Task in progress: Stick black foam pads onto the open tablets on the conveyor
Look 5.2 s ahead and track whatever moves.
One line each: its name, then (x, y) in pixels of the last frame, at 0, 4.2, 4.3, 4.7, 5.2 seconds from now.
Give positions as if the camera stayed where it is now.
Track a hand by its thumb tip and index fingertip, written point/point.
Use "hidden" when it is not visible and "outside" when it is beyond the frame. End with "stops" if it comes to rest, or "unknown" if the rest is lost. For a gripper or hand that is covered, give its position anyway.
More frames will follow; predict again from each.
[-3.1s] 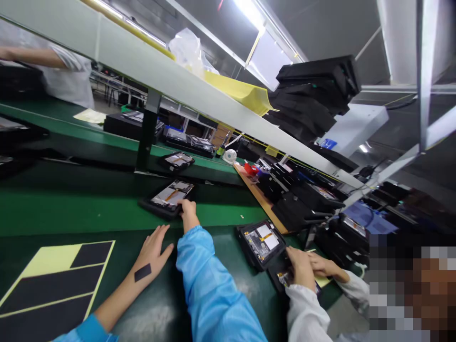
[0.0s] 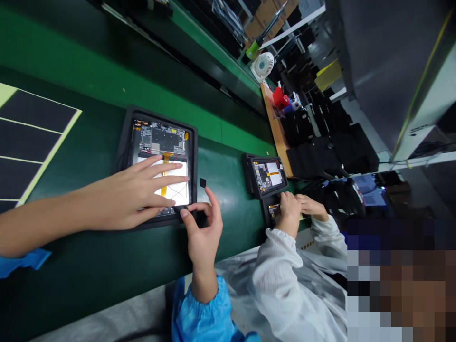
small black foam pad: (202, 182) (204, 218) (206, 208) (194, 198) (184, 202)
left hand: (167, 209)/(181, 209) (173, 188)/(176, 196) (166, 193)/(173, 192) (165, 213)/(183, 203) (172, 206)/(182, 199)
right hand: (185, 208)/(203, 189) (209, 216)/(203, 221) (214, 213)/(206, 211) (210, 210)/(197, 199) (197, 212)/(184, 203)

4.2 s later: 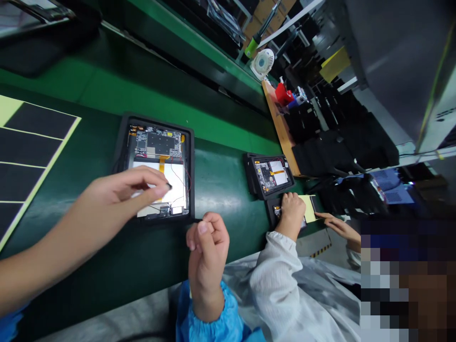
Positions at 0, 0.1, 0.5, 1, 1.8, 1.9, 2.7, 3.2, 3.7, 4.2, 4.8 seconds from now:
small black foam pad: (197, 220) (200, 210) (189, 200) (180, 204) (182, 203) (183, 204) (180, 204) hidden hidden hidden hidden
small black foam pad: (169, 186) (164, 189) hidden hidden hidden hidden hidden (176, 183) hidden hidden (181, 173)
left hand: (163, 190)/(168, 198) (157, 196)/(167, 194) (159, 216)/(179, 205) (166, 208)/(178, 201) (173, 200)/(180, 192) (174, 199)/(180, 193) (171, 201)/(179, 189) (171, 201)/(179, 184) (172, 200)/(183, 183) (177, 195)/(181, 178) (173, 181)/(170, 170)
right hand: (201, 218)/(198, 224) (207, 215)/(202, 213) (205, 212)/(193, 201) (192, 214)/(181, 205) (186, 214)/(179, 203) (183, 214)/(178, 204) (178, 226)/(181, 205) (181, 204)/(175, 198) (186, 200)/(181, 200) (186, 194)/(190, 191) (184, 183)/(183, 183)

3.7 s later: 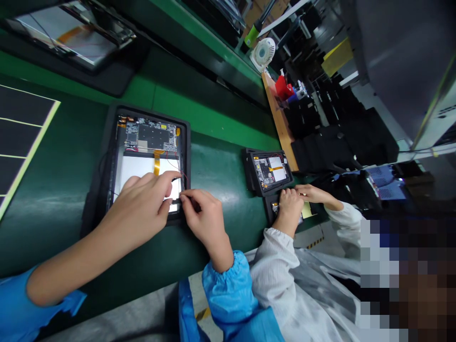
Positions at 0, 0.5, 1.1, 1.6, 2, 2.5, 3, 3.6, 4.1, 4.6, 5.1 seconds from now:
small black foam pad: hidden hidden (176, 168) (178, 162) (182, 169) (183, 161) hidden hidden hidden hidden hidden
left hand: (167, 197)/(178, 179) (172, 192)/(177, 174) (168, 177)/(165, 165) (173, 173)/(167, 176) (180, 167)/(172, 170) (183, 160)/(177, 161) (178, 149)/(182, 150) (170, 144)/(181, 150) (170, 165)/(185, 165) (169, 163)/(185, 160) (171, 161)/(187, 156)
right hand: (182, 197)/(177, 197) (182, 191)/(186, 188) (180, 179)/(179, 179) (181, 178)/(180, 180) (181, 177)/(181, 171) (179, 177)/(180, 171) (180, 187)/(176, 176) (179, 191)/(176, 177) (180, 190)/(176, 176) (188, 150)/(191, 153) (178, 172)/(185, 179)

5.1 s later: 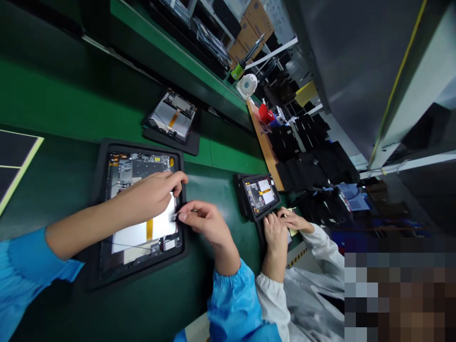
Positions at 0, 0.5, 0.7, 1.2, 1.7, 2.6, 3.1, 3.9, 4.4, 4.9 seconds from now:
open tablet in black foam tray: (142, 210) (142, 210) (142, 210) (142, 210) (141, 213) (185, 34) outside hidden hidden hidden
yellow sheet of black foam pads: (12, 164) (12, 164) (12, 164) (12, 164) (12, 164) (12, 164) (12, 164) (12, 164) outside (90, 232)
left hand: (166, 196)/(181, 188) (167, 202)/(180, 192) (166, 204)/(180, 193) (170, 199)/(182, 190) (170, 190)/(184, 182) (119, 143)/(123, 137) outside (1, 168)/outside (16, 173)/outside (31, 180)/(33, 159)
right hand: (176, 213)/(181, 217) (173, 203)/(176, 204) (171, 202)/(175, 203) (178, 198)/(178, 194) (168, 226)/(172, 206) (213, 76)/(210, 85) (105, 22)/(102, 29) (40, 131)/(21, 129) (34, 134)/(25, 139) (32, 143)/(19, 146)

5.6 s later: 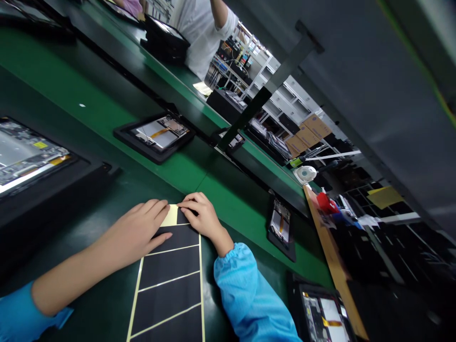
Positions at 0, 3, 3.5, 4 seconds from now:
open tablet on black foam mat: (281, 223) hidden hidden (212, 266)
yellow sheet of black foam pads: (169, 280) (169, 280) (145, 272) (118, 262)

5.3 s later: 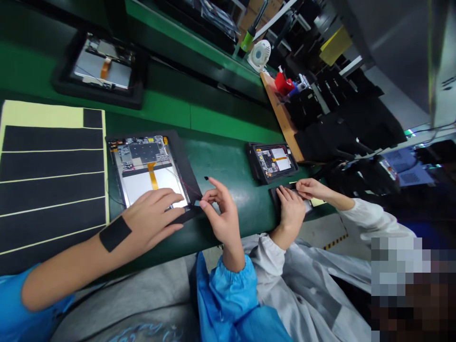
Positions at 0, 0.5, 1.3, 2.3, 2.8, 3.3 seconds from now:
rectangular black foam pad: (115, 234) (87, 231) (114, 234) (103, 228) (101, 223) (118, 205)
small black foam pad: (207, 178) (203, 183) (198, 192) (181, 200) stops
left hand: (180, 217)/(183, 211) (156, 216)/(170, 209) (170, 211)/(184, 206) (165, 210)/(175, 207) (164, 214)/(177, 210) (176, 211)/(179, 211)
right hand: (198, 203)/(203, 179) (180, 205)/(176, 178) (201, 206)/(199, 193) (202, 211)/(185, 201) (201, 210)/(188, 201) (198, 208)/(186, 201)

